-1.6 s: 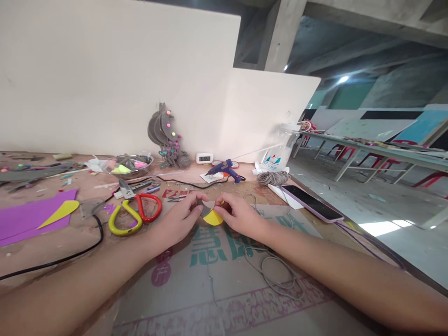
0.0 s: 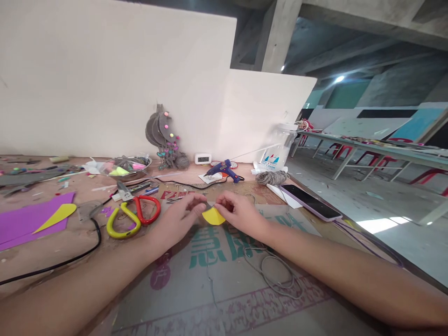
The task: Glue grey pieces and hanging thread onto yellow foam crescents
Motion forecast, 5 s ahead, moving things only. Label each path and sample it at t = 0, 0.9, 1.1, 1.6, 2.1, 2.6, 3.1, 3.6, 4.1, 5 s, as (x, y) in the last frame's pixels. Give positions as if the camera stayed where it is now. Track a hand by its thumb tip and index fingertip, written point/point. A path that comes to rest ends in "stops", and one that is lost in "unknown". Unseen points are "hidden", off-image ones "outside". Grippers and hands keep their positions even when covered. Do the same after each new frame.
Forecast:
left hand: (203, 205)/(206, 201) (207, 214)/(208, 198) (204, 212)/(208, 198) (204, 214)/(209, 198) (201, 205)/(204, 193) (197, 203)/(203, 194) (198, 202)/(204, 195) (198, 201)/(204, 193) (198, 200)/(203, 195) (194, 199)/(201, 196)
right hand: (217, 205)/(218, 207) (216, 205)/(218, 206) (216, 207)/(217, 208) (216, 206)/(217, 207) (216, 207)/(217, 207) (221, 199)/(220, 201) (230, 188)/(229, 191) (233, 185)/(226, 179) (242, 191)/(233, 187) (211, 201)/(205, 197)

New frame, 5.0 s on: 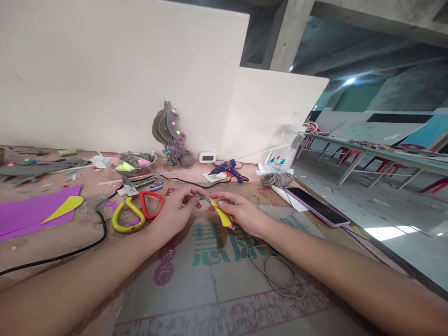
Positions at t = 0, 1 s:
yellow foam crescent with grey tip: (221, 215) (207, 224)

